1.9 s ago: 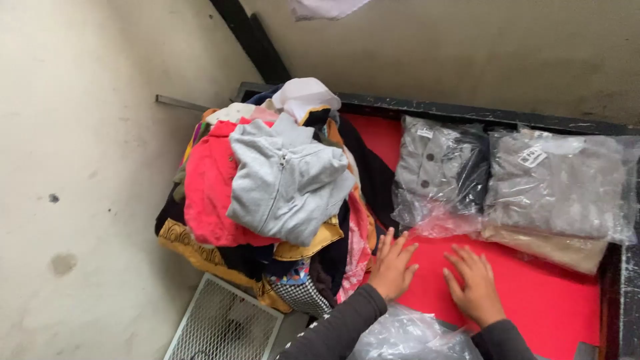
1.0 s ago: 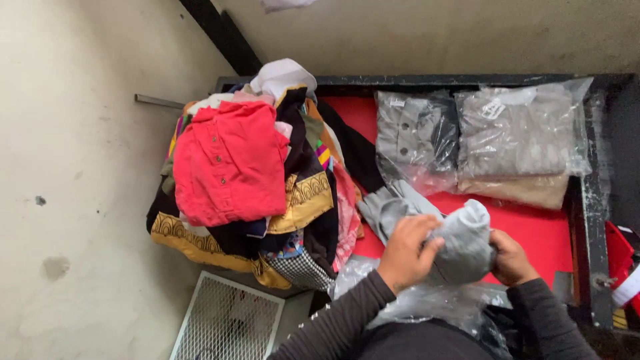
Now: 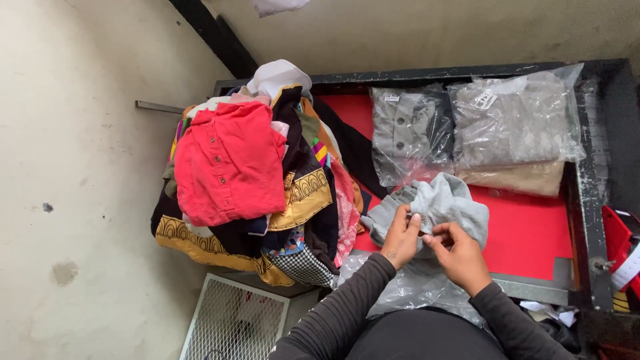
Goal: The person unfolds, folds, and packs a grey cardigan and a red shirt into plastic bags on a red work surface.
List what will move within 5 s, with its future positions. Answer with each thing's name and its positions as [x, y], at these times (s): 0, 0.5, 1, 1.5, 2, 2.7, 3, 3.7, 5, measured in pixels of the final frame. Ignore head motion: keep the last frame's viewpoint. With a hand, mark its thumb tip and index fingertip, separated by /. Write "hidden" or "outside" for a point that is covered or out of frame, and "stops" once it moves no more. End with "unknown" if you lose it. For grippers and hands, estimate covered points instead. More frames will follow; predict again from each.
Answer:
grey zip-up cardigan: [435, 212] [406, 210] [397, 210] [400, 206] [431, 214] [420, 223] [423, 213] [440, 232] [438, 176]
left hand: [414, 215]/[417, 210] [348, 187]/[353, 181] [366, 195]/[363, 189] [379, 205]/[379, 197] [342, 161]/[343, 156] [408, 180]/[395, 154] [368, 221]/[345, 194] [412, 218]/[405, 213] [387, 204]/[381, 203]
right hand: [427, 240]/[434, 234] [523, 250]/[511, 236] [426, 221]/[425, 211] [406, 214]/[413, 220] [548, 232]/[540, 244] [439, 224]/[458, 191] [483, 234]/[488, 221] [456, 175]/[458, 192] [488, 220]/[494, 218]

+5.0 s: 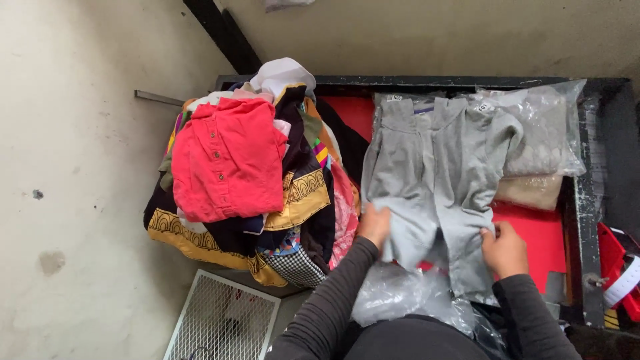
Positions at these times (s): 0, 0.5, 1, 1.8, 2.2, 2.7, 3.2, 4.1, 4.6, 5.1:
left hand: [385, 210]/[379, 208] [400, 272]/[385, 259] [402, 245]/[398, 248] [424, 252]/[419, 243] [419, 253]/[411, 248] [419, 247]/[408, 246] [422, 244]/[407, 243] [422, 247]/[409, 246] [422, 259]/[413, 249] [422, 251]/[419, 253]
right hand: [485, 231]/[491, 229] [471, 295]/[469, 283] [461, 299]/[462, 293] [433, 261]/[435, 252] [438, 258]/[444, 257] [427, 262]/[427, 257] [434, 260]/[434, 260] [431, 263]/[431, 261] [429, 268]/[433, 267] [428, 261]/[431, 249]

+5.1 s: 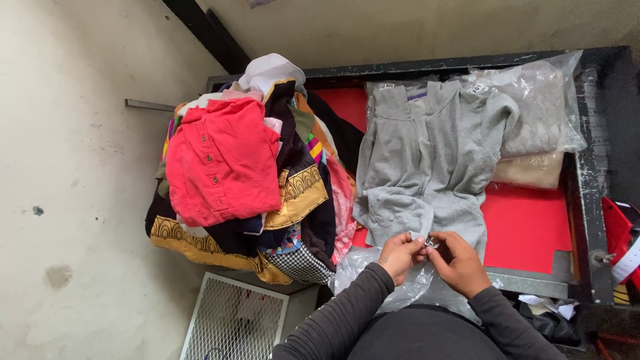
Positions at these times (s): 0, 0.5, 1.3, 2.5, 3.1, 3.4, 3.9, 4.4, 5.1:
grey zip-up cardigan: [430, 165] [431, 164] [427, 175] [418, 217] [402, 226] [420, 214] [426, 235] [420, 239] [426, 250]
left hand: [423, 238]/[420, 241] [421, 243]/[420, 244] [422, 239]/[407, 237] [417, 245]/[397, 236] [394, 226]/[376, 221] [370, 197]/[361, 171] [342, 229]/[338, 219] [362, 182]/[357, 179] [401, 224]/[387, 197]
right hand: [429, 248]/[431, 236] [431, 248]/[430, 245] [428, 230]/[427, 233] [449, 204]/[458, 193] [437, 240]/[428, 209] [489, 208]/[477, 180] [446, 255]/[443, 244] [436, 191]/[439, 189] [450, 224]/[447, 210]

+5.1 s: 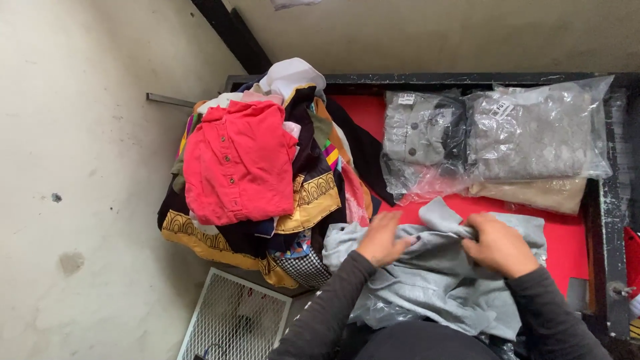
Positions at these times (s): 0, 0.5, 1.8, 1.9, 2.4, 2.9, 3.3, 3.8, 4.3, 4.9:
grey zip-up cardigan: [440, 268] [449, 264] [448, 237] [449, 236] [448, 231] [453, 237] [457, 235] [463, 237] [461, 233] [459, 232]
left hand: [416, 240]/[402, 210] [401, 222]/[406, 220] [409, 223]/[397, 199] [403, 222]/[392, 199] [408, 222]/[401, 192] [373, 238]/[366, 208] [368, 215]/[342, 206] [395, 262]/[400, 240] [393, 270]/[392, 257] [397, 267]/[373, 260]
right hand: [466, 244]/[464, 229] [473, 215]/[467, 209] [505, 220]/[511, 212] [512, 217]/[512, 210] [515, 202]/[520, 196] [505, 263]/[516, 225] [481, 298]/[479, 294] [486, 323]/[483, 292] [521, 277]/[516, 260] [503, 303]/[511, 282]

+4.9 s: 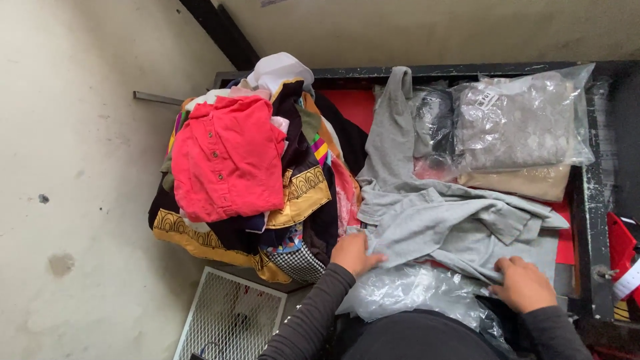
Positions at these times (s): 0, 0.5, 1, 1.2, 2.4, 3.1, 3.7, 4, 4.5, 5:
grey zip-up cardigan: [448, 222] [449, 222] [448, 225] [446, 223] [447, 225] [446, 225] [444, 224] [441, 226] [442, 235] [442, 240]
left hand: [387, 257]/[364, 251] [373, 220]/[375, 221] [390, 254]/[386, 236] [378, 228]/[377, 227] [371, 250]/[377, 231] [389, 254]/[386, 240] [367, 182]/[369, 175] [373, 180]/[365, 176] [378, 200]/[377, 195] [382, 188]/[379, 184]
right hand: [491, 291]/[499, 270] [529, 275]/[525, 264] [505, 248]/[504, 238] [499, 234]/[499, 222] [534, 283]/[525, 257] [506, 254]/[502, 240] [520, 208]/[515, 200] [524, 213]/[523, 203] [477, 240]/[486, 223] [428, 249]/[425, 226]

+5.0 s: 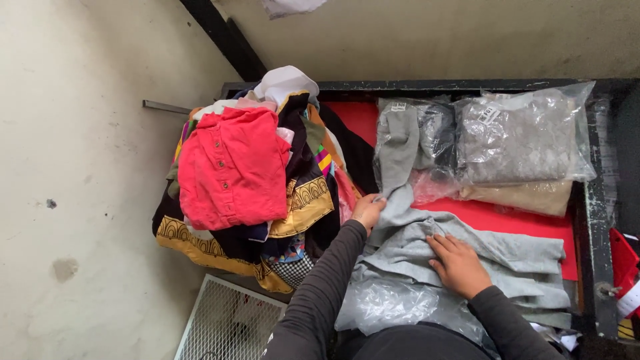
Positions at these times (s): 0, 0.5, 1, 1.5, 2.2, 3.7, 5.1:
grey zip-up cardigan: [445, 252] [442, 250] [451, 262] [451, 261] [461, 264] [472, 240] [462, 233]
left hand: [385, 198]/[382, 195] [367, 176]/[370, 179] [413, 219]/[412, 218] [404, 245]/[405, 248] [366, 235]/[382, 229] [405, 213]/[408, 206] [377, 171]/[396, 176]
right hand: [431, 261]/[428, 238] [463, 232]/[457, 221] [458, 240]/[459, 221] [458, 260]/[455, 257] [513, 266]/[505, 254] [538, 228]/[573, 195] [489, 216]/[485, 220]

